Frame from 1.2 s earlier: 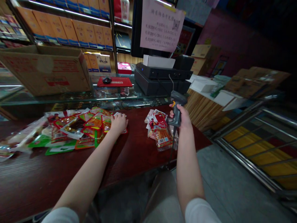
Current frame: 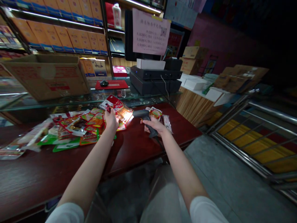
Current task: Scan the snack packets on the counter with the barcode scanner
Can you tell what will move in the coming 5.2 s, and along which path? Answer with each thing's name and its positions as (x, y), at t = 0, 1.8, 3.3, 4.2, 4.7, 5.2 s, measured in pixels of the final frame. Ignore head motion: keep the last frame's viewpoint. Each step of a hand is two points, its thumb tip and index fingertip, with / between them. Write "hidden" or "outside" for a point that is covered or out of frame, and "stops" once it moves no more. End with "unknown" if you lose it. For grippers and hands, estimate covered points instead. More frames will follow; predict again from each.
dark gray barcode scanner: (146, 120) (151, 116) (166, 116) (143, 119) (169, 113) (162, 114)
red-topped orange snack packet: (117, 113) (109, 123) (109, 123) hidden hidden hidden
small orange-red snack packet: (156, 114) hidden (115, 117) hidden hidden hidden
white hang-tab packet of dark snack: hidden (142, 117) (149, 110) (119, 113) (122, 116) (122, 116)
pink wrapped nougat bar: hidden hidden hidden hidden (145, 113) (136, 111)
right hand: (142, 122)/(143, 119) (148, 115)/(148, 115) (164, 113)/(160, 115) (138, 114)/(139, 113) (166, 111)/(164, 111) (160, 111)/(159, 111)

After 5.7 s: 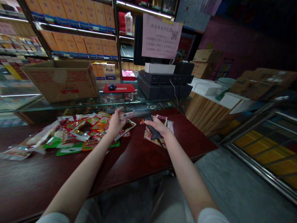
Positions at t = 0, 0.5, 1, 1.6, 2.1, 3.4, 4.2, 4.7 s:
dark gray barcode scanner: (149, 122) (165, 120) (176, 120) (172, 123) (150, 124) (176, 120) (154, 123) (178, 120)
white and magenta packet of dark snack: (161, 120) (161, 120) (163, 123) (137, 113) (122, 115) (129, 122) stops
pink wrapped nougat bar: (127, 115) (120, 119) (120, 116) stops
pink wrapped nougat bar: hidden hidden hidden (157, 122) (157, 122) (144, 116) (129, 118) (114, 117)
left hand: (124, 120)/(123, 110) (117, 122)/(114, 119) (158, 126)/(153, 124) (133, 116)/(129, 114) (121, 118)/(118, 117) (139, 120)/(142, 120) (125, 122)/(130, 120) (118, 123)/(114, 117)
right hand: (145, 122)/(145, 119) (161, 117)/(160, 118) (175, 117)/(171, 119) (168, 121)/(167, 121) (147, 125)/(147, 123) (174, 119)/(170, 120) (151, 121)/(151, 120) (177, 117)/(174, 119)

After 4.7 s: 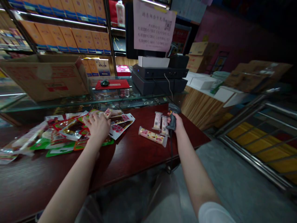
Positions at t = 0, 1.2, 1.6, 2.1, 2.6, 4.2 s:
dark gray barcode scanner: (173, 115) (162, 122) (165, 120) (174, 116) (179, 116) (168, 120)
pink wrapped nougat bar: (106, 115) (103, 120) stops
pink wrapped nougat bar: (158, 121) (135, 113) (130, 112) (116, 119) stops
pink wrapped nougat bar: (165, 125) (165, 125) (165, 125) (165, 125) (162, 119) (123, 116)
left hand: (111, 121)/(107, 115) (131, 121)/(131, 114) (126, 120)/(126, 113) (137, 122)/(135, 114) (149, 123)/(148, 121) (140, 134)/(147, 128)
right hand: (172, 112)/(168, 114) (161, 123)/(159, 122) (164, 120)/(161, 122) (173, 113)/(170, 115) (178, 113)/(176, 114) (166, 118)/(163, 119)

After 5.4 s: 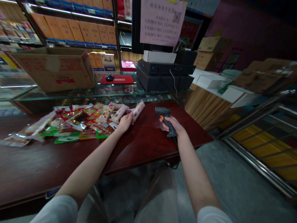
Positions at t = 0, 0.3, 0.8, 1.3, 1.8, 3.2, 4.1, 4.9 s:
dark gray barcode scanner: (166, 118) (167, 117) (137, 117) (108, 126) (113, 123) (104, 119) (105, 115) (113, 122)
pink wrapped nougat bar: (123, 111) hidden hidden hidden hidden hidden (139, 111) (135, 109)
pink and yellow wrapped nougat bar: (138, 111) (133, 111) (125, 115) (132, 115) (145, 109) (162, 113) stops
left hand: (133, 112)/(134, 121) (129, 114)/(124, 112) (131, 116)/(134, 118) (108, 123)/(115, 126) (113, 119)/(117, 123) (103, 115)/(111, 115) (103, 112)/(113, 116) (112, 120)/(118, 123)
right hand: (165, 118)/(162, 119) (166, 116)/(162, 118) (138, 118)/(138, 113) (133, 117)/(141, 114) (145, 116)/(147, 112) (162, 118)/(168, 115) (146, 117)/(146, 110) (144, 115)/(142, 108)

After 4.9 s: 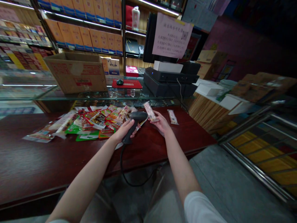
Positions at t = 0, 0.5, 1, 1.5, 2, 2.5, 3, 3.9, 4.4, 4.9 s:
dark gray barcode scanner: (134, 123) (117, 114) (118, 115) (127, 119) (133, 122) (112, 112) (113, 114) (122, 117) (126, 121) (126, 120)
white and magenta packet of dark snack: hidden (141, 116) (141, 116) (141, 116) (141, 116) (141, 116) (143, 121) (146, 112) (151, 115) (160, 112)
pink wrapped nougat bar: (140, 117) (140, 117) (147, 113) (152, 111) (151, 111) (161, 116) stops
pink wrapped nougat bar: (150, 111) (164, 115) (166, 116) (166, 116) (166, 116) (166, 116) (166, 116) (166, 116) hidden hidden
left hand: (135, 120)/(137, 124) (118, 111)/(122, 111) (118, 112)/(122, 113) (128, 116)/(133, 119) (134, 120)/(135, 123) (116, 108)/(114, 111) (117, 111)/(116, 113) (124, 116)/(124, 117) (126, 119)/(130, 123) (127, 118)/(129, 123)

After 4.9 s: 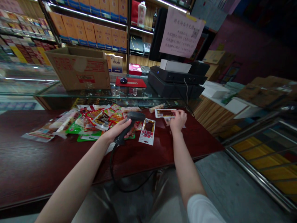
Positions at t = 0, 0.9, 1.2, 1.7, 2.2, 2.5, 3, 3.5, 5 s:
dark gray barcode scanner: (131, 122) (123, 115) (125, 116) (130, 120) (132, 120) (129, 117) (126, 116) (126, 116) (120, 113)
white hang-tab packet of dark snack: (148, 131) (148, 131) (148, 131) (148, 131) (148, 131) (148, 131) (148, 131) (153, 129) (173, 118)
white and magenta packet of dark snack: (166, 113) (180, 116) (180, 116) (180, 116) (180, 116) (180, 116) (180, 116) (180, 116) hidden
pink wrapped nougat bar: (157, 108) (155, 109) (153, 109) (153, 116) (150, 117) (172, 109) (176, 117) (176, 117) hidden
left hand: (133, 120)/(134, 125) (125, 113)/(126, 118) (127, 113)/(128, 118) (131, 118)/(134, 122) (133, 118)/(135, 124) (130, 114)/(131, 119) (125, 112)/(129, 116) (126, 113)/(130, 116) (120, 109)/(124, 113)
right hand: (175, 116)/(171, 112) (158, 111)/(156, 107) (158, 111)/(155, 107) (157, 118)/(156, 115) (155, 119)/(153, 115) (172, 113)/(175, 110) (156, 121)/(161, 114) (151, 126)/(156, 125) (174, 115)/(176, 111)

